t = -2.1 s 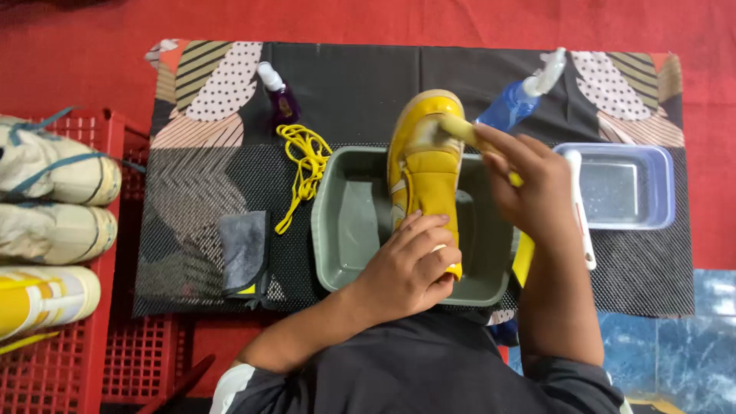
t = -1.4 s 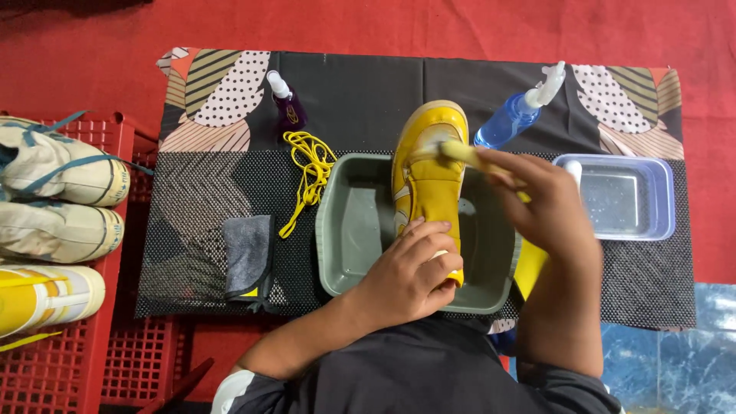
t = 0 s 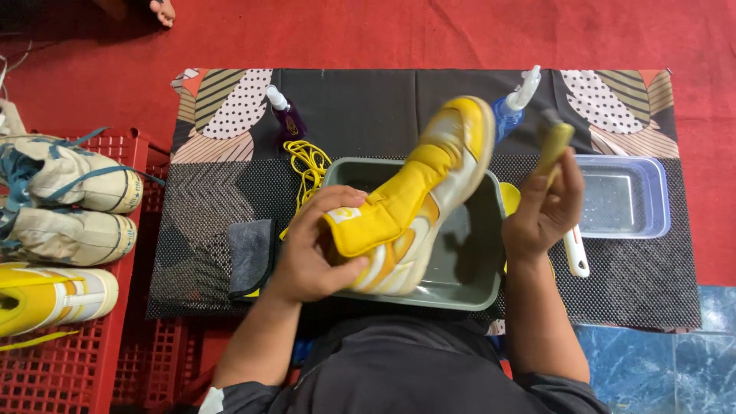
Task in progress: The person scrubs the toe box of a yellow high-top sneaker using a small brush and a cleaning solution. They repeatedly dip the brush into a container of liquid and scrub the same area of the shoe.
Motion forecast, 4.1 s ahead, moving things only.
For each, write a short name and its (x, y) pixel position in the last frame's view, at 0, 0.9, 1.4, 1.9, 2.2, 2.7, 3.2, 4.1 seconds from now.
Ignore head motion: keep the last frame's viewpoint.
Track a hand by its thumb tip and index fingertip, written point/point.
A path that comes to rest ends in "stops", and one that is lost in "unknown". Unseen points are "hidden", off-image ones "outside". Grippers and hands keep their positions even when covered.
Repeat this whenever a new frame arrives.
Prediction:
yellow high-top sneaker without laces: (414, 201) (439, 206) (424, 170) (422, 169) (417, 168) (413, 183) (405, 258) (399, 250)
small yellow brush: (550, 155) (600, 197) (553, 209) (527, 210) (525, 210) (551, 213) (529, 182) (523, 206)
grey-green plastic basin: (412, 235) (412, 235) (412, 235) (412, 235) (412, 235) (412, 235) (412, 235) (396, 221)
left hand: (363, 260)/(357, 206) (363, 200)/(405, 176) (407, 147)/(422, 131) (384, 117)/(417, 85) (428, 168)/(401, 111) (418, 136)/(387, 118) (423, 214)/(402, 196) (289, 241)/(305, 214)
right hand: (540, 176)/(568, 152) (592, 218)/(610, 195) (531, 240)/(561, 209) (514, 241)/(538, 206) (514, 241)/(535, 206) (532, 245)/(559, 218) (524, 205)/(539, 175) (514, 231)/(534, 200)

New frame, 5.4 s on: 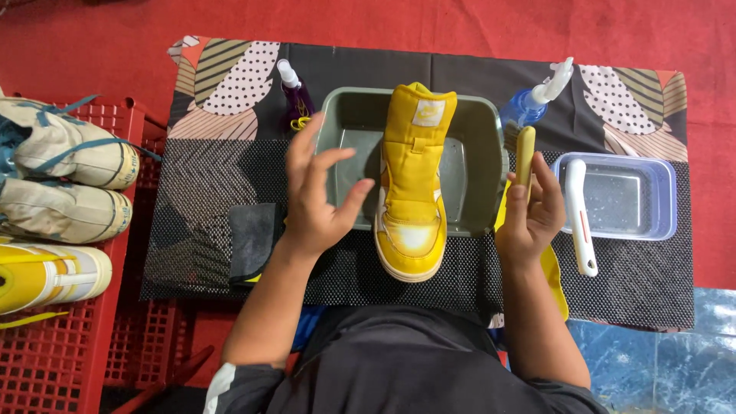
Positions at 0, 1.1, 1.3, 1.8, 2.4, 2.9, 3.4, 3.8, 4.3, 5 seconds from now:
small yellow brush: (523, 167) (458, 236) (438, 223) (446, 217) (444, 232) (458, 217) (447, 211) (437, 221) (459, 225) (456, 223)
left hand: (369, 181)/(348, 152) (460, 103)/(450, 95) (448, 117)/(447, 88) (449, 115)/(447, 105) (445, 114)/(435, 107) (447, 113)/(438, 108) (448, 114)/(438, 109) (447, 116)/(437, 110) (444, 111)/(435, 108) (443, 106)/(435, 108)
right hand: (519, 186)/(538, 161) (472, 252)/(457, 223) (453, 239)/(434, 212) (464, 235)/(444, 204) (468, 253)/(443, 223) (467, 230)/(453, 206) (478, 228)/(444, 198) (468, 241)/(430, 207) (487, 244)/(451, 212) (473, 243)/(445, 210)

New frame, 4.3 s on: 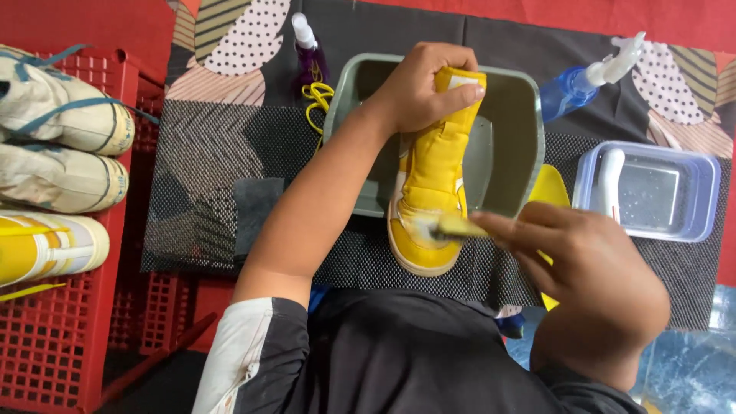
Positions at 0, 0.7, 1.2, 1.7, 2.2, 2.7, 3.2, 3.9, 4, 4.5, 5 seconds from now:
yellow high-top sneaker without laces: (435, 173) (433, 172) (434, 172) (435, 174) (434, 170) (434, 171) (430, 170) (432, 175) (439, 175) (447, 146) (445, 141)
small yellow brush: (483, 230) (481, 229) (444, 230) (446, 237) (431, 231) (443, 237) (487, 224) (506, 199) (507, 198) (513, 195) (469, 233)
left hand: (477, 94)/(465, 87) (477, 87)/(464, 87) (476, 88)/(464, 85) (479, 92)/(467, 88) (477, 91)/(464, 86) (475, 88)/(464, 83) (475, 87)/(463, 82) (469, 93)/(460, 88) (473, 105)/(464, 92) (498, 84)/(487, 53) (485, 99)/(479, 34)
right hand: (511, 252)/(476, 215) (498, 252)/(470, 213) (472, 263)/(439, 214) (479, 277)/(440, 222) (450, 253)/(425, 218) (467, 261)/(438, 226) (503, 246)/(482, 215) (521, 189)/(510, 189) (522, 189)/(510, 190) (522, 198)/(515, 185) (470, 220)/(496, 229)

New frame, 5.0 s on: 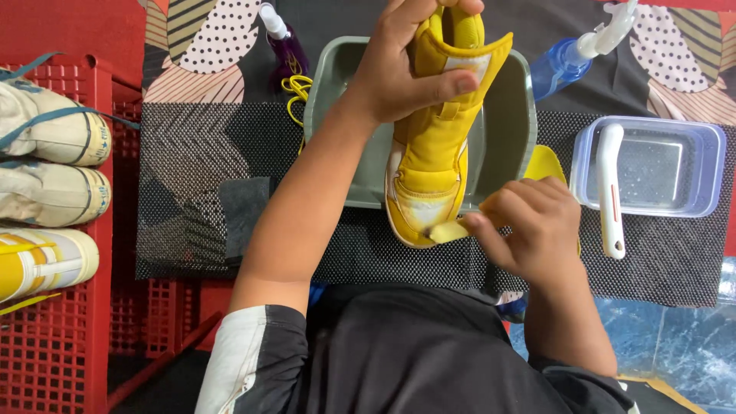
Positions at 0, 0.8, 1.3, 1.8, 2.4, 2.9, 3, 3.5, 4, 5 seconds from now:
small yellow brush: (467, 227) (464, 210) (485, 196) (494, 187) (501, 172) (481, 206) (498, 183) (489, 198) (484, 205) (486, 198)
left hand: (474, 85)/(465, 15) (481, 84)/(469, 17) (482, 89)/(471, 25) (478, 84)/(467, 23) (479, 85)/(469, 22) (476, 80)/(467, 23) (480, 75)/(471, 18) (476, 68)/(481, 24) (470, 64)/(459, 48) (457, 40)/(468, 30)
right hand: (467, 212)/(495, 220) (477, 185)/(492, 201) (499, 172)/(506, 184) (505, 164)/(525, 184) (519, 150)/(538, 170) (494, 180)/(509, 191) (511, 160)/(532, 179) (503, 172)/(517, 186) (495, 179)/(515, 192) (495, 174)/(514, 189)

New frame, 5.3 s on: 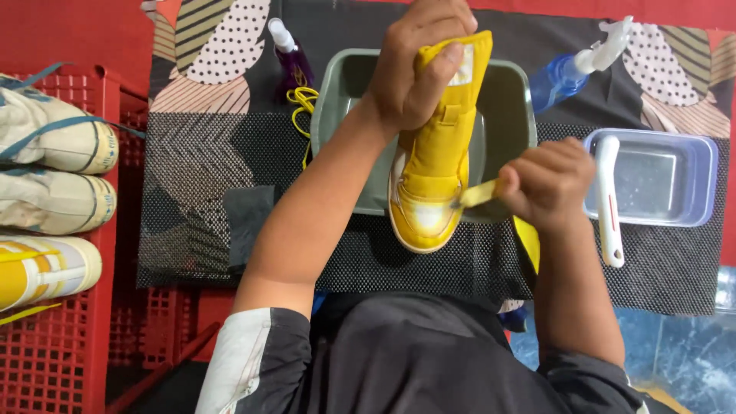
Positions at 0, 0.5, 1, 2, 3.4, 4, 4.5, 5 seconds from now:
small yellow brush: (492, 190) (463, 216) (486, 185) (477, 205) (449, 229) (423, 218) (425, 215) (416, 203)
left hand: (449, 51)/(462, 36) (451, 58)/(458, 40) (447, 57)/(457, 39) (447, 59)/(451, 48) (455, 60)/(459, 48) (462, 59)/(464, 46) stops
right hand: (500, 169)/(513, 181) (471, 192)/(482, 200) (502, 160)/(511, 173) (493, 182)/(500, 195) (501, 267)/(454, 226) (451, 258)/(415, 218) (451, 254)/(420, 212) (438, 240)/(410, 201)

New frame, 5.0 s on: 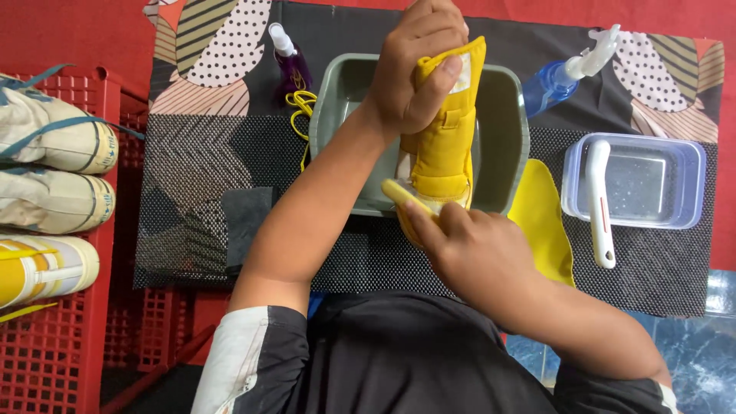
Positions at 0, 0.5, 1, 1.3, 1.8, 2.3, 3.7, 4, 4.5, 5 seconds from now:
small yellow brush: (414, 204) (420, 208) (419, 206) (460, 241) (470, 239) (472, 219) (432, 210) (484, 204) (481, 220) (472, 241)
right hand: (436, 240)/(408, 202) (448, 250)/(418, 208) (445, 246)/(418, 206) (489, 275)/(462, 237) (492, 274)/(475, 237) (492, 244)/(477, 219) (446, 230)/(434, 210) (505, 225)/(494, 203) (503, 242)/(489, 220) (496, 262)/(477, 245)

